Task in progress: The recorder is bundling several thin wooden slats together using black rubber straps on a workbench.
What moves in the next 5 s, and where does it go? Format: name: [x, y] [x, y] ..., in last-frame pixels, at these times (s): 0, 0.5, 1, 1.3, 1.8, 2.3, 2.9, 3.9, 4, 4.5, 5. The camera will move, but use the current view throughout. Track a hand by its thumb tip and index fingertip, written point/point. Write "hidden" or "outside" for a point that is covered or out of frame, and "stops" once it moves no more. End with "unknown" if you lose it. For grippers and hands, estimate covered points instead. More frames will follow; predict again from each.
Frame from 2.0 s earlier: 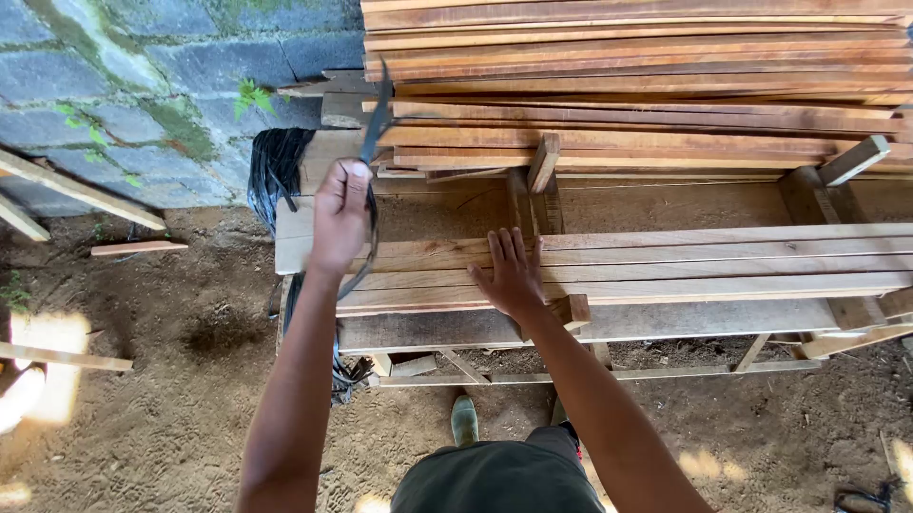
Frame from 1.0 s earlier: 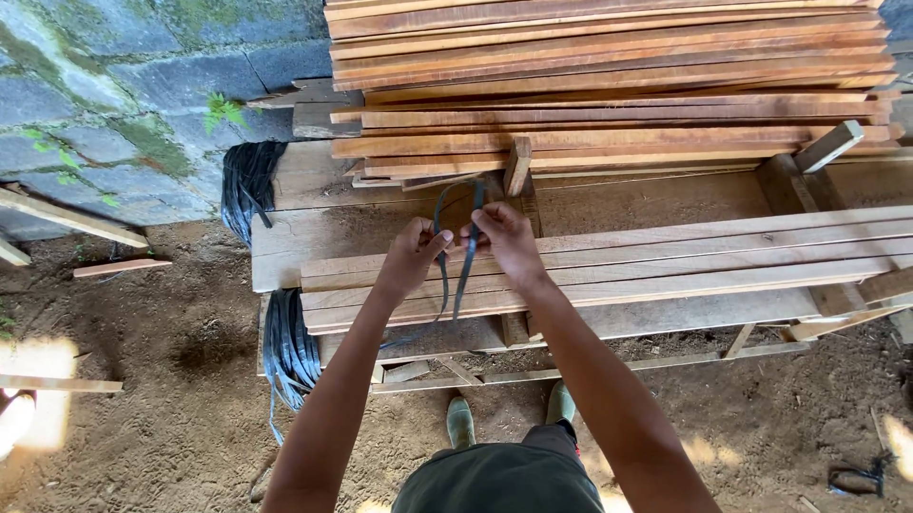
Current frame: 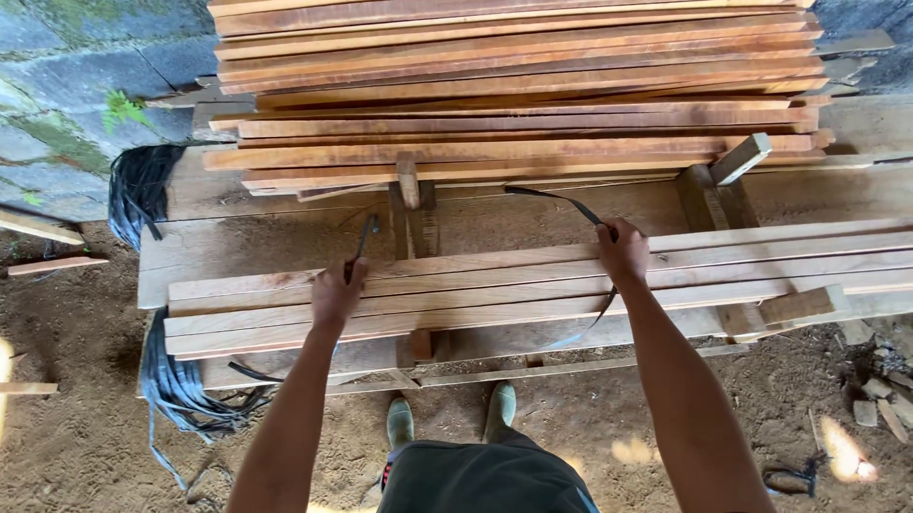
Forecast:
black rubber strap: [348, 274] [423, 247] [415, 225] [448, 223] [594, 255] [594, 255] [619, 254] [732, 255] [680, 250] [615, 250] [696, 247]
black rubber strap: [611, 242] [611, 247] [629, 233] [708, 214] [746, 223] stops
left hand: [367, 262]/[358, 273] [393, 253]/[383, 267] [393, 249]/[388, 261] [395, 248]/[379, 272] [486, 243]/[474, 249] [487, 251]/[480, 263] [526, 268]/[528, 261] [429, 210]/[443, 211] [403, 216]/[418, 218] [346, 231]/[349, 228] [556, 236]/[559, 238]
right hand: [598, 227]/[602, 227] [603, 229]/[609, 231] [623, 226]/[629, 222] [715, 212]/[724, 210] [637, 226]/[644, 243] [625, 238]/[632, 240] [551, 253]/[545, 258] [598, 241]/[615, 265] [605, 238]/[603, 254] [604, 236]/[602, 248] [569, 223]/[566, 201]

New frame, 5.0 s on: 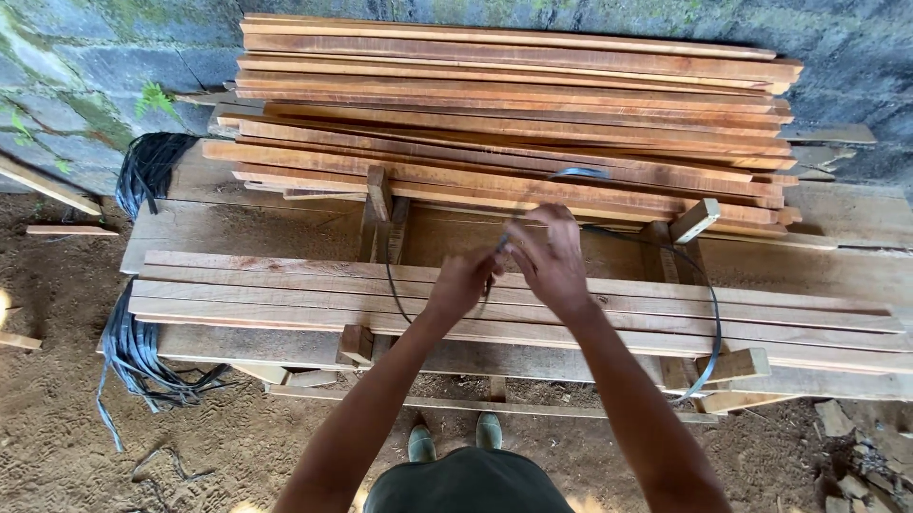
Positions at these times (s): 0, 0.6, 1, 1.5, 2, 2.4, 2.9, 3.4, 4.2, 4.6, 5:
black rubber strap: [499, 249] [445, 234] [416, 243] [428, 253] [422, 254] [400, 245] [456, 217] [472, 234] [426, 240] [383, 304] [333, 361]
left hand: [500, 255]/[504, 258] [382, 214]/[392, 216] [335, 229]/[344, 230] [313, 240]/[322, 241] [414, 244]/[417, 247] [418, 257]/[422, 262] [446, 371]/[439, 379] [445, 349]/[442, 351] [417, 365]/[424, 350] [400, 381]/[416, 375] [395, 380]/[411, 369]
right hand: [508, 243]/[506, 222] [509, 261]/[507, 280] [527, 256]/[535, 276] [558, 260]/[561, 274] [462, 270]/[469, 236] [461, 263]/[457, 257] [478, 251]/[478, 252] [461, 279]/[454, 284] [446, 261]/[448, 259] [423, 303]/[419, 308] [421, 340]/[411, 336]

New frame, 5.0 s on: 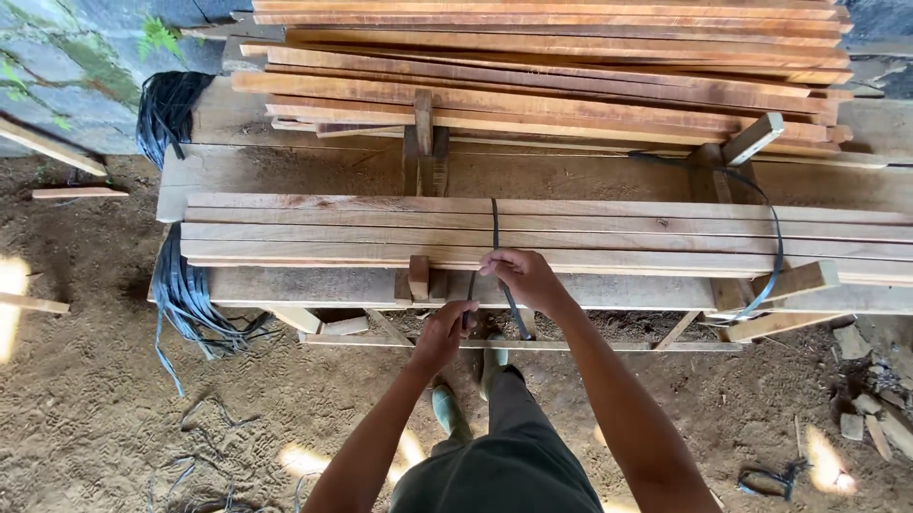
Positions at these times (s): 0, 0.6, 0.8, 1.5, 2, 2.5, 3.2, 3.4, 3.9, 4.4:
black rubber strap: [495, 245] [498, 241] [504, 217] [481, 208] [474, 202] [482, 197] [485, 202] [482, 206] [485, 195] [473, 208]
left hand: [460, 313]/[476, 302] [458, 308]/[465, 297] [476, 299]/[485, 288] [481, 172]/[484, 168] [486, 173]/[486, 169] [484, 174]/[481, 172] [490, 184]/[490, 177] [493, 190]/[495, 181] [488, 181]/[484, 177] [482, 187]/[475, 187]
right hand: [496, 268]/[483, 266] [499, 247]/[485, 238] [501, 218]/[493, 225] [494, 188]/[487, 186] [491, 184]/[493, 184] [492, 165]/[489, 171] [500, 155]/[492, 156] [497, 178]/[488, 174] [484, 164]/[483, 165] [488, 183]/[486, 175]

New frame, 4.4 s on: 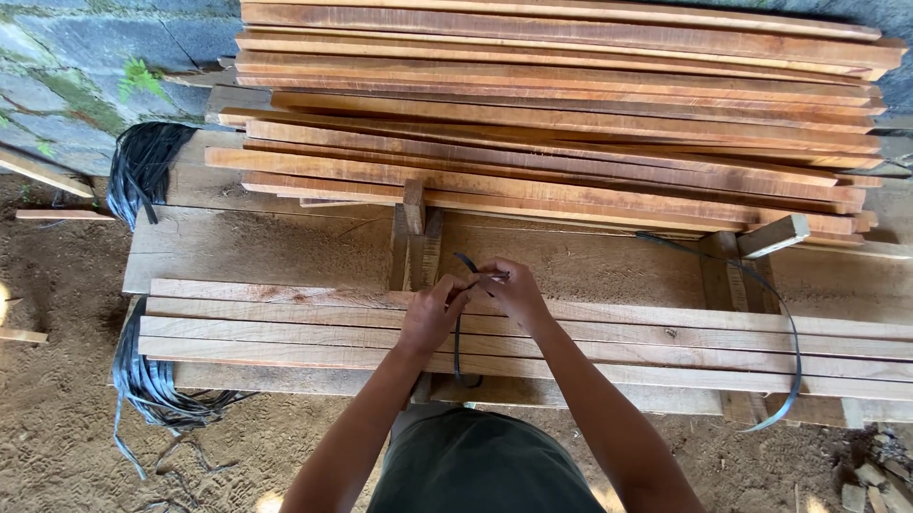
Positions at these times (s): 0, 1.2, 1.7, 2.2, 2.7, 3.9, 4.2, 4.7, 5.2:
left hand: [468, 293]/[462, 290] [472, 289]/[471, 288] [474, 295]/[476, 313] [459, 281]/[475, 309] [461, 287]/[469, 282] [452, 281]/[457, 279] [441, 285]/[447, 288] [449, 283]/[449, 278] [449, 287]/[452, 288]
right hand: [477, 280]/[475, 269] [481, 291]/[476, 282] [493, 295]/[491, 294] [487, 290]/[477, 283] [480, 309]/[477, 306] [480, 271]/[480, 262] [484, 254]/[491, 257] [467, 290]/[467, 285] [467, 266]/[475, 271]

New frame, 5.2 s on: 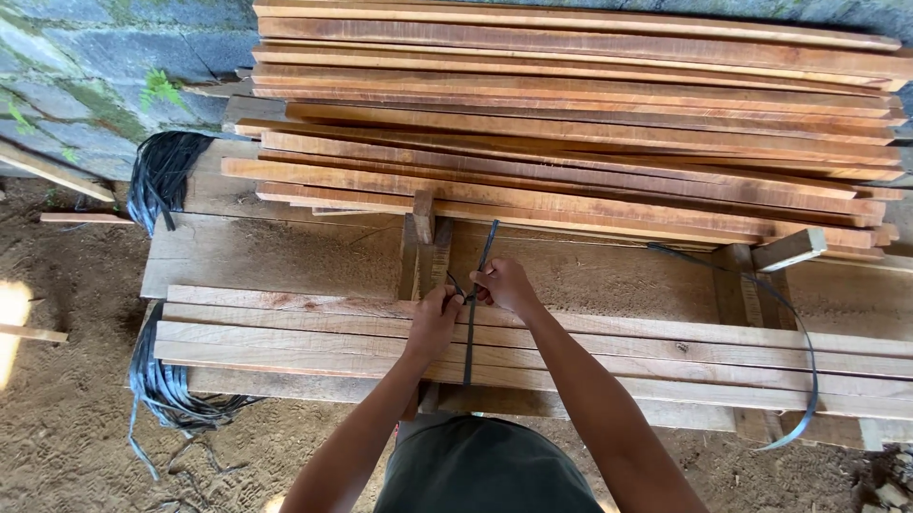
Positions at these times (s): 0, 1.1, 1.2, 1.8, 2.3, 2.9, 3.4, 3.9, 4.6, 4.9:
black rubber strap: [472, 306] [471, 309] [469, 318] [459, 334] [467, 325] [467, 331] [464, 319] [462, 336] [464, 322] [461, 323]
left hand: [457, 296]/[460, 297] [472, 280]/[482, 288] [460, 276]/[471, 289] [439, 306]/[450, 323] [438, 302]/[449, 316] [441, 301]/[446, 312] [446, 300]/[455, 314] [440, 305]/[447, 322] [442, 298]/[453, 315] [443, 296]/[453, 316]
right hand: [475, 275]/[483, 280] [479, 252]/[471, 261] [483, 254]/[480, 263] [481, 247]/[491, 259] [464, 252]/[464, 266] [472, 256]/[475, 267] [462, 253]/[463, 267] [464, 260]/[467, 277] [455, 253]/[459, 272] [455, 252]/[459, 270]

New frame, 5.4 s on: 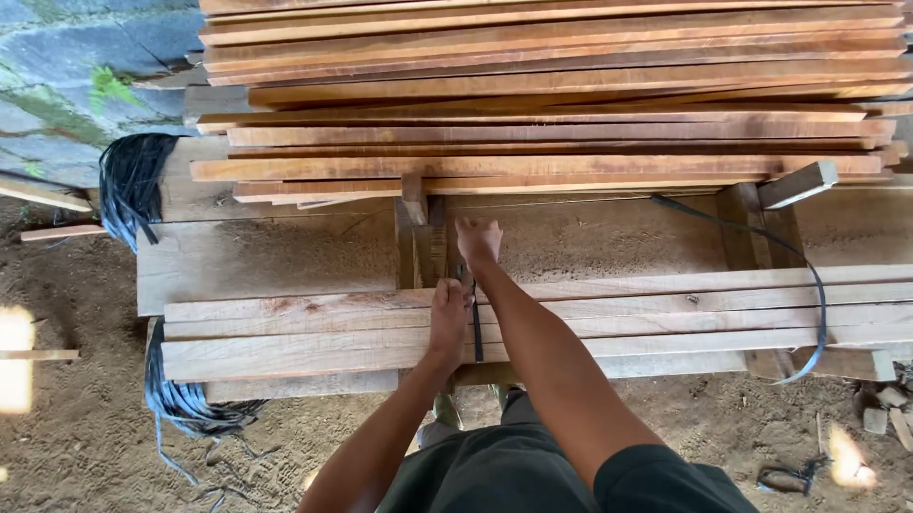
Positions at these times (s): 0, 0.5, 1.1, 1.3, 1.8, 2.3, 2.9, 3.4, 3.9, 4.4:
left hand: [451, 280]/[459, 293] [450, 262]/[462, 279] [448, 282]/[453, 293] [448, 276]/[456, 288] [451, 261]/[461, 279] [461, 258]/[463, 271] [452, 244]/[448, 241] [449, 249]/[456, 252] [458, 264]/[456, 277] [453, 263]/[461, 283]
right hand: [464, 225]/[467, 243] [455, 222]/[463, 237] [459, 224]/[458, 241] [456, 222]/[458, 238] [459, 224]/[460, 241] [487, 209]/[492, 231] [474, 302]/[466, 287] [467, 308]/[463, 285] [466, 310]/[459, 291] [488, 302]/[469, 298]

